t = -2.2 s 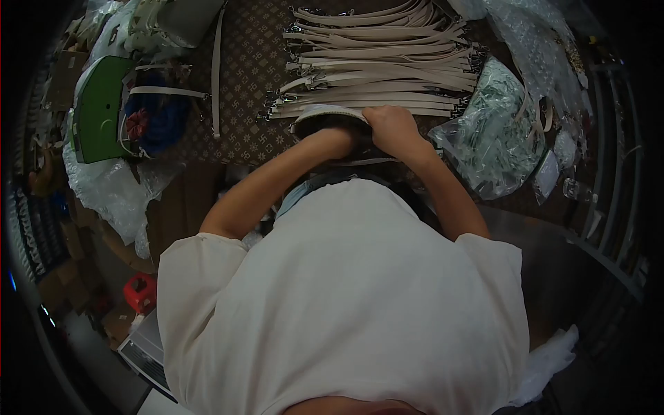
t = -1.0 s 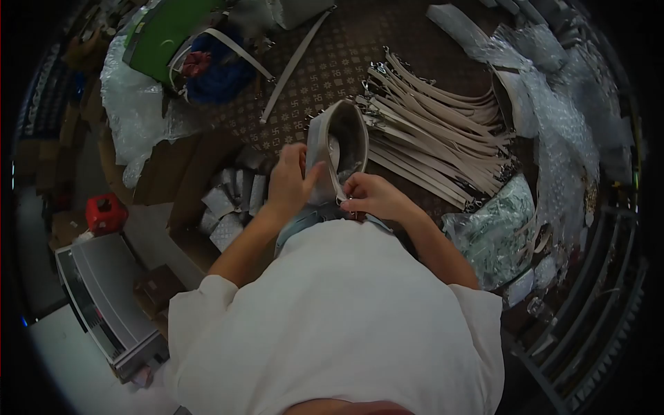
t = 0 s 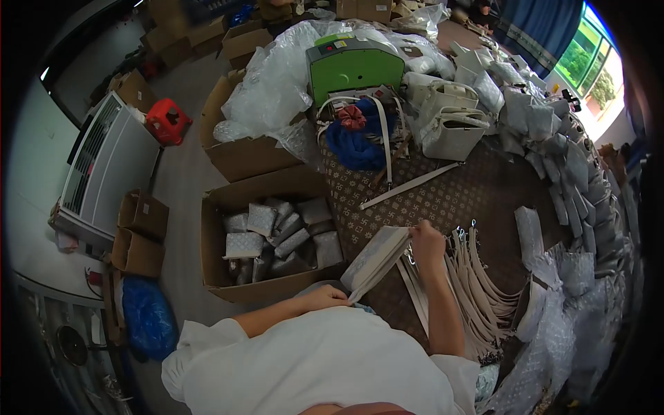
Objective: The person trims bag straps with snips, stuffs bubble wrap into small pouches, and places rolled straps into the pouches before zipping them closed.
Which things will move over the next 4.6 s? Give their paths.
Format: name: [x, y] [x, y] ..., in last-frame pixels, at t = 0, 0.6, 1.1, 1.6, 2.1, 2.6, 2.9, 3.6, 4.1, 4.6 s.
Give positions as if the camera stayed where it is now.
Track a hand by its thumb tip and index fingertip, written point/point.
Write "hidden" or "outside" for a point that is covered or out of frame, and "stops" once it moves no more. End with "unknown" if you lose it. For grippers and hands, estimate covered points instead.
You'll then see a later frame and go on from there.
silver patterned pouch with beige trim: [376, 261] [389, 266] [385, 263] [356, 256] [257, 236] hidden hidden hidden hidden hidden
silver patterned pouch with beige trim: hidden hidden hidden hidden hidden [500, 89] [488, 95] [513, 171] [493, 209] [493, 209]
silver patterned pouch with beige trim: hidden hidden hidden hidden hidden [485, 118] [485, 118] [485, 118] [490, 120] [551, 163]
left hand: [349, 304]/[348, 307] [384, 229]/[392, 228] [380, 231]/[390, 229] [348, 223]/[362, 219] [260, 216]/[263, 218] [464, 83]/[462, 78] [484, 84]/[471, 82] [517, 150]/[512, 152] [482, 121]/[482, 100] [548, 152]/[540, 141]
right hand: [407, 232]/[415, 234] [374, 210]/[381, 214] [372, 247]/[398, 220] [348, 249]/[358, 222] [391, 250]/[402, 238] [464, 253]/[477, 253] stops

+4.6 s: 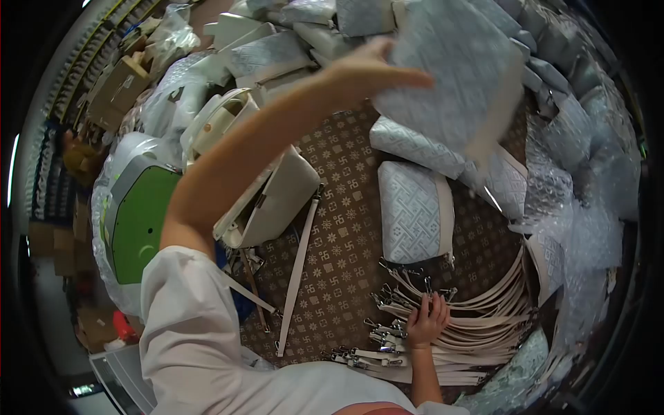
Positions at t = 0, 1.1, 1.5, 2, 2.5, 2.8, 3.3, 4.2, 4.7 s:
silver patterned pouch with beige trim: [454, 78] [453, 259] stops
silver patterned pouch with beige trim: [268, 57] [342, 40] [486, 233] stops
silver patterned pouch with beige trim: [452, 77] [452, 77] [452, 77] [470, 102] [432, 408] outside outside outside outside
left hand: [439, 83]/[397, 55] [305, 29]/[306, 34] [445, 87]/[416, 63] [461, 97]/[458, 87] outside outside outside/[425, 413] outside outside
right hand: [418, 309]/[427, 295] [417, 310]/[426, 295] [416, 310]/[425, 295] [419, 309]/[427, 296] [423, 307]/[429, 297] [498, 386]/[493, 378] [507, 381]/[513, 379] outside [551, 331]/[551, 329]

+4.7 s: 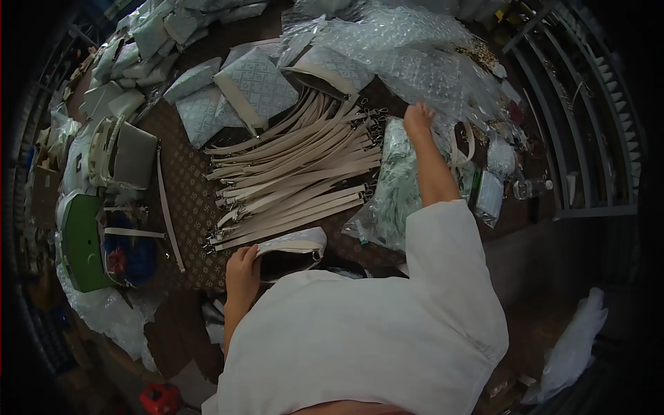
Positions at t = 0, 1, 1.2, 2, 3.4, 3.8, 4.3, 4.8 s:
silver patterned pouch with beige trim: [290, 254] [280, 261] [278, 262] [278, 262] [275, 261] [279, 259] [267, 251] [280, 249]
clear bubble wrap sheet: [415, 78] [263, 241] [237, 221] [249, 254] [272, 263] hidden hidden hidden
left hand: [256, 260]/[256, 246] [241, 236]/[241, 199] [196, 230]/[200, 212] [239, 278]/[222, 269] [252, 279]/[255, 272] [258, 278]/[259, 272] [280, 276]/[280, 277] [294, 271]/[292, 264]
right hand: [407, 112]/[410, 112] [285, 232]/[275, 226] [294, 155]/[293, 120] [295, 272]/[291, 256] [302, 267]/[296, 262] [314, 269]/[315, 268] [277, 233]/[277, 231] [293, 164]/[292, 161]

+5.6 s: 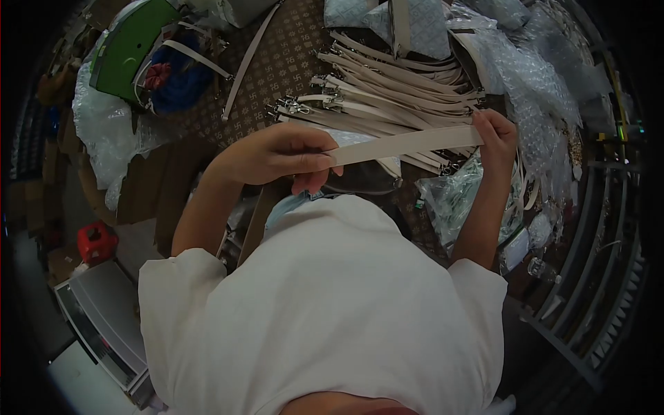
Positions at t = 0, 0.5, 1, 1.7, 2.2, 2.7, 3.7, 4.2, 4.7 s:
beige strap with metal clasps: [389, 147] [391, 163] [418, 121] [384, 117] [385, 131] [390, 135] [389, 136] [389, 133] [387, 131]
black thread snips: hidden hidden hidden hidden hidden [478, 131] [408, 155] [406, 153] [403, 150]
left hand: [330, 161]/[338, 172] [328, 177]/[346, 180] [337, 98]/[340, 78] [371, 112]/[372, 139] [382, 143]/[397, 156] [385, 152]/[395, 168] [387, 149]/[398, 161] [386, 147]/[395, 159] [385, 147]/[394, 155]
right hand: [473, 113]/[470, 121] [479, 123]/[474, 126] [417, 141]/[414, 139] [439, 153]/[441, 147] [444, 158]/[445, 153] [473, 137]/[475, 129] [413, 172]/[424, 146] [411, 172]/[421, 146] [407, 171]/[418, 145]

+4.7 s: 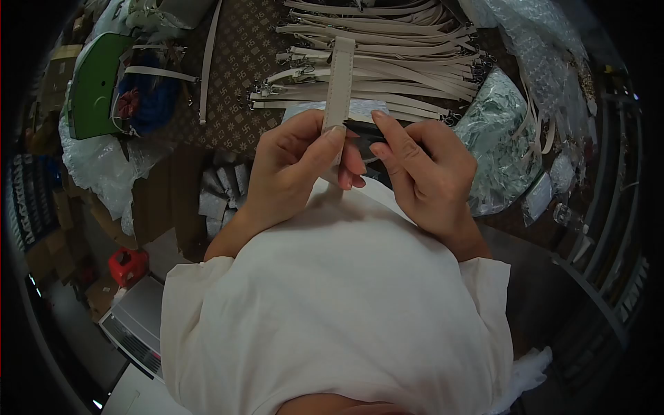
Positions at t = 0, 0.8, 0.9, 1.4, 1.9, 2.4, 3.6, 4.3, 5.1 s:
beige strap with metal clasps: [336, 112] [360, 127] [366, 120] [362, 120] [347, 113] [349, 113] [377, 124] [370, 120] [365, 125]
black thread snips: [365, 129] [399, 98] [417, 85] [404, 98] [384, 123] [379, 127] [428, 109] [423, 88] [381, 126]
left hand: [337, 134]/[354, 139] [356, 138]/[376, 152] [360, 138]/[375, 146] [355, 138]/[367, 141] [344, 135]/[359, 120] [346, 140]/[359, 125] [356, 142]/[378, 143] [354, 127]/[387, 120] [356, 132]/[372, 152]
right hand: [377, 152]/[380, 120] [378, 106]/[357, 117] [387, 85]/[368, 96] [383, 124]/[376, 122] [391, 144]/[396, 108] [388, 146]/[391, 116] [401, 117]/[377, 104] [399, 95]/[391, 103] [390, 145]/[393, 114]

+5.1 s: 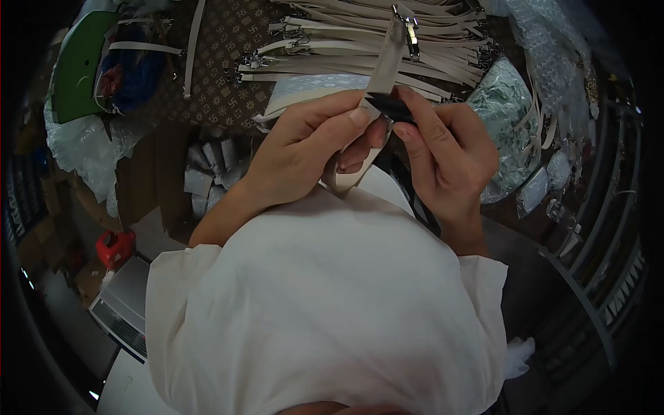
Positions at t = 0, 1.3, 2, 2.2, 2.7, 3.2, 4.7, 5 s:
beige strap with metal clasps: [373, 104] [372, 109] [377, 104] [376, 103] [381, 97] [382, 101] [338, 88] [389, 173]
black thread snips: [390, 107] [394, 110] [411, 102] [409, 99] [438, 92] [432, 98] [513, 87] [513, 87]
left hand: [362, 112]/[380, 136] [361, 112]/[378, 141] [364, 111]/[388, 136] [364, 110]/[387, 137] [363, 112]/[398, 101] [367, 119]/[399, 97] [216, 35]/[228, 26] [349, 194]/[359, 185]
right hand: [398, 128]/[407, 95] [397, 132]/[405, 99] [408, 125]/[416, 90] [406, 125]/[414, 90] [410, 125]/[428, 88] [404, 130]/[420, 93] [405, 137]/[393, 139] [429, 186]/[411, 156]

